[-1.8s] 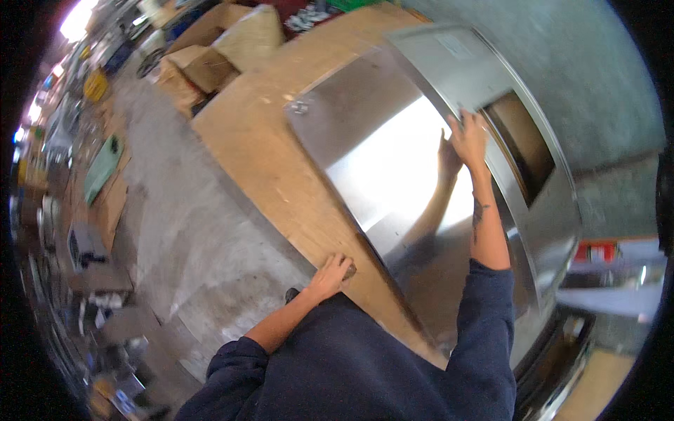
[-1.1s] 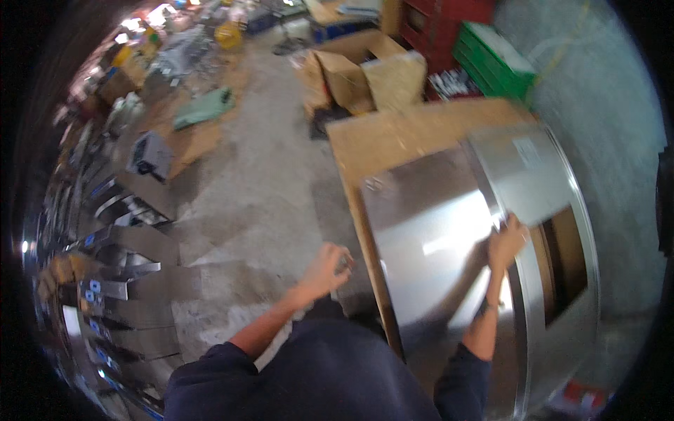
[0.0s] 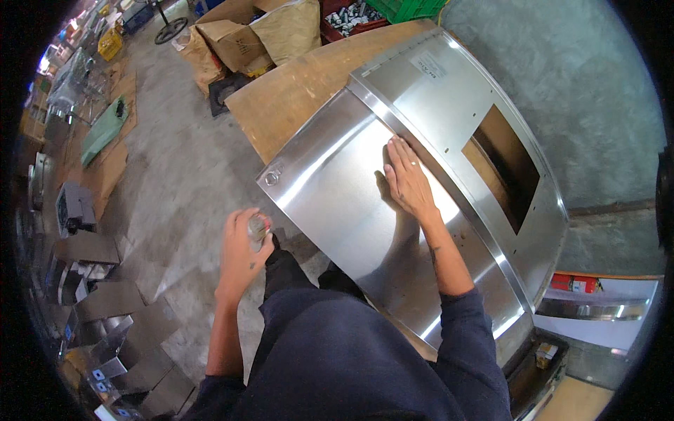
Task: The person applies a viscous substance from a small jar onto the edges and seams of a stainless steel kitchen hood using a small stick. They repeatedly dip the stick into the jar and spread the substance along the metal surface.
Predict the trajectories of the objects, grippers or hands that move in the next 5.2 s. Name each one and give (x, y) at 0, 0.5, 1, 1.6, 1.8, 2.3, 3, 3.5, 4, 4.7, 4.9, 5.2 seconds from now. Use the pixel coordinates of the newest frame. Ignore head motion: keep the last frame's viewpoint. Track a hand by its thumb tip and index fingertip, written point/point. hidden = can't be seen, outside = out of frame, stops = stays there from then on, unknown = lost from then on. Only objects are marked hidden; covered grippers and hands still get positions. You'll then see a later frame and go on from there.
small jar with red label: (258, 225) (184, 198) (191, 169) (199, 165) (194, 168) (223, 195) (424, 299) (459, 313) (474, 310) (419, 316) (336, 310) (251, 276)
thin wooden stick: hidden hidden hidden hidden hidden hidden hidden hidden hidden hidden (338, 297) (275, 264)
left hand: (266, 236)/(255, 211) (195, 217)/(190, 194) (201, 191)/(199, 167) (206, 185)/(204, 163) (201, 189)/(200, 165) (218, 204)/(224, 179) (383, 291)/(401, 268) (418, 305)/(438, 285) (438, 301)/(457, 280) (390, 316)/(404, 290) (330, 310)/(334, 282) (266, 278)/(255, 247)
right hand: (387, 165)/(389, 142) (287, 109)/(287, 87) (400, 113)/(401, 102) (306, 126)/(324, 135) (345, 105)/(358, 99) (338, 141)/(350, 124) (493, 325)/(496, 325) (503, 332)/(503, 330) (516, 297)/(512, 282) (512, 308)/(508, 303) (502, 337)/(502, 332) (376, 268)/(382, 245)

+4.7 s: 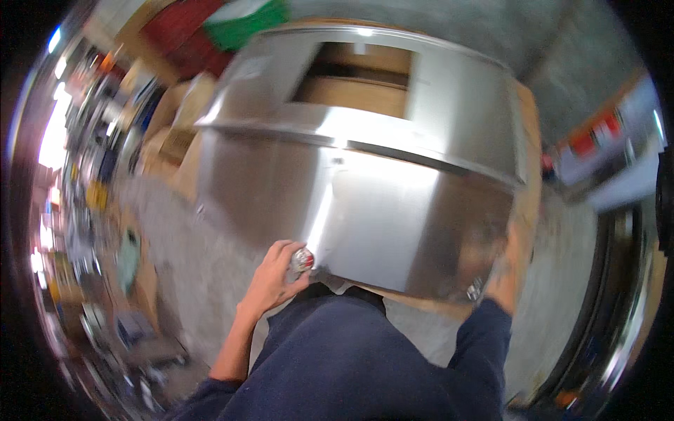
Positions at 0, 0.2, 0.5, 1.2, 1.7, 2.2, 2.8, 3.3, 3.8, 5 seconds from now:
small jar with red label: (302, 260) (254, 280) (203, 276) (167, 221) (174, 179) (173, 157) (177, 157) (176, 173) stops
thin wooden stick: hidden (261, 276) (209, 269) (165, 223) (169, 173) (170, 152) (174, 135) (231, 103) (232, 109) (230, 110)
left hand: (307, 276)/(302, 245) (262, 290)/(250, 265) (211, 282)/(195, 263) (176, 231)/(161, 213) (178, 190)/(171, 169) (174, 168)/(171, 146) (177, 168)/(177, 145) (177, 181)/(175, 164) stops
right hand: (521, 204)/(518, 202) (518, 242)/(519, 236) (273, 237)/(276, 218) (167, 227)/(163, 218) (171, 174)/(170, 170) (170, 156)/(170, 149) (171, 132)/(178, 135) (227, 101)/(234, 101) (229, 106)/(235, 105) (227, 107)/(233, 105)

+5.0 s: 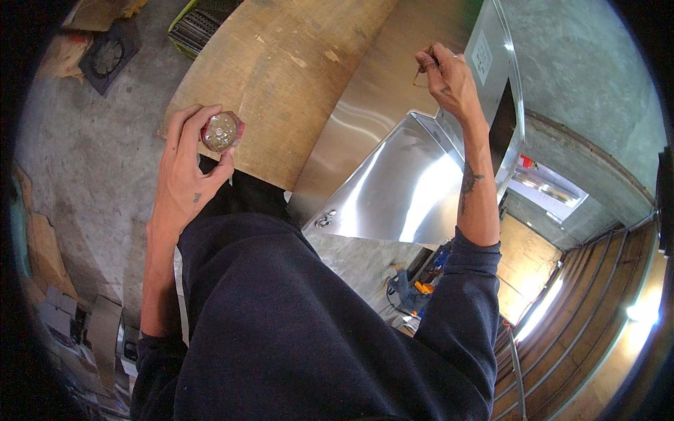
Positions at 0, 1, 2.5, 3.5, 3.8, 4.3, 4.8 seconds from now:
small jar with red label: (221, 131) (279, 139) (325, 226) (327, 219) (328, 218) (328, 219) (344, 218)
thin wooden stick: (421, 68) (384, 144) (417, 131) (414, 122) (413, 122) (412, 120) (431, 185)
left hand: (223, 150)/(216, 107) (277, 161)/(274, 115) (326, 236)/(320, 214) unknown
right hand: (419, 56)/(427, 62) (406, 146)/(407, 140) (412, 130)/(418, 127) (409, 122)/(414, 120) (408, 122)/(412, 120) (409, 123)/(413, 120) (430, 187)/(432, 183)

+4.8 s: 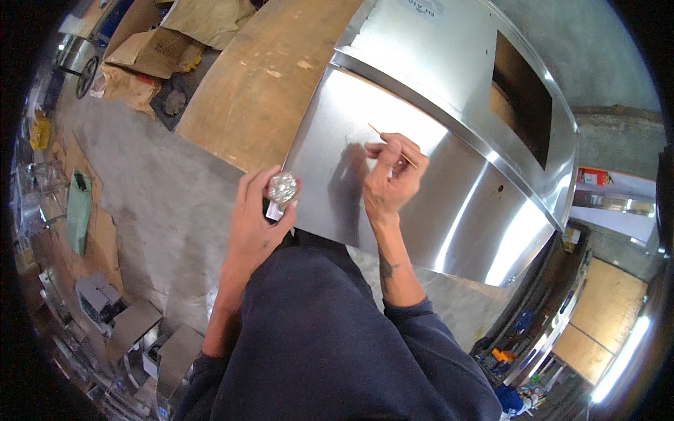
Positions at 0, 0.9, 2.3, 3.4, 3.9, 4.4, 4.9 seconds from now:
small jar with red label: (282, 187) (351, 189) (319, 192) (314, 197) (319, 196) (322, 199) (322, 201)
thin wooden stick: (391, 144) (391, 209) (453, 142) (473, 173) (505, 185) stops
left hand: (290, 205)/(276, 168) (348, 205)/(352, 165) (318, 210)/(319, 171) (313, 212)/(312, 174) (316, 210)/(321, 173) (321, 214)/(325, 177) (320, 215)/(324, 178)
right hand: (386, 145)/(393, 142) (386, 209)/(399, 208) (453, 142)/(453, 146) (474, 174)/(472, 174) (511, 191)/(503, 191) stops

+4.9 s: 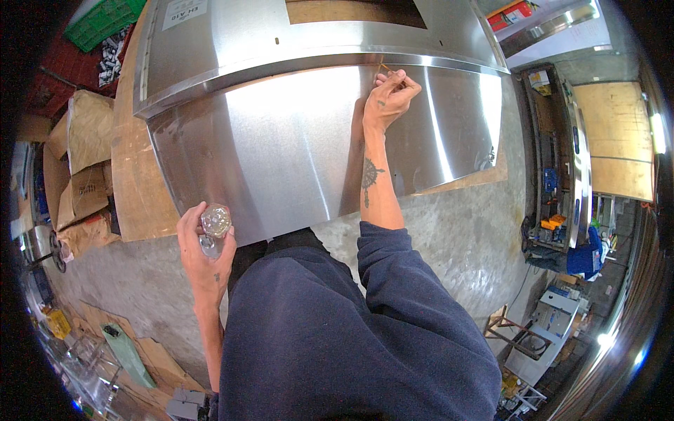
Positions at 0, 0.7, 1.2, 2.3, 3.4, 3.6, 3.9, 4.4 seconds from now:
small jar with red label: (216, 220) (216, 222) (248, 220) (365, 153) stops
thin wooden stick: (391, 72) (381, 95) (266, 228) (464, 80) (457, 78) (457, 77) (463, 84) (497, 93)
left hand: (226, 231)/(202, 203) (228, 233)/(206, 205) (255, 237)/(235, 202) (367, 167)/(361, 132) stops
right hand: (399, 72)/(396, 77) (394, 98)/(388, 101) (266, 232)/(272, 225) (473, 82)/(468, 85) (466, 78)/(459, 82) (466, 78)/(459, 82) (474, 86)/(466, 89) (508, 92)/(501, 94)

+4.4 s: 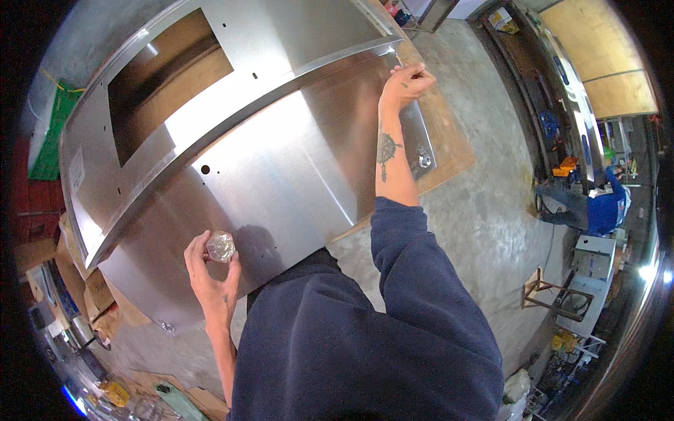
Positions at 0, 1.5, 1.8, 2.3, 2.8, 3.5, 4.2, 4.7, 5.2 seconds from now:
small jar with red label: (220, 246) (233, 242) (237, 248) (253, 267) (301, 288) (313, 47) (279, 22) stops
thin wooden stick: (406, 69) (399, 63) (406, 81) (315, 240) (320, 291) (444, 79) (368, 48) (367, 54) (366, 55)
left hand: (231, 256)/(207, 232) (243, 254)/(221, 228) (247, 259)/(224, 234) (265, 275)/(236, 256) (309, 293)/(283, 282) (331, 56)/(298, 37) (295, 23)/(266, 17) stops
right hand: (421, 62)/(414, 68) (411, 57)/(404, 64) (419, 77)/(410, 81) (323, 237)/(323, 231) (315, 292)/(322, 284) (453, 77)/(444, 81) (378, 44)/(371, 52) (378, 49)/(371, 57) (377, 48)/(370, 57)

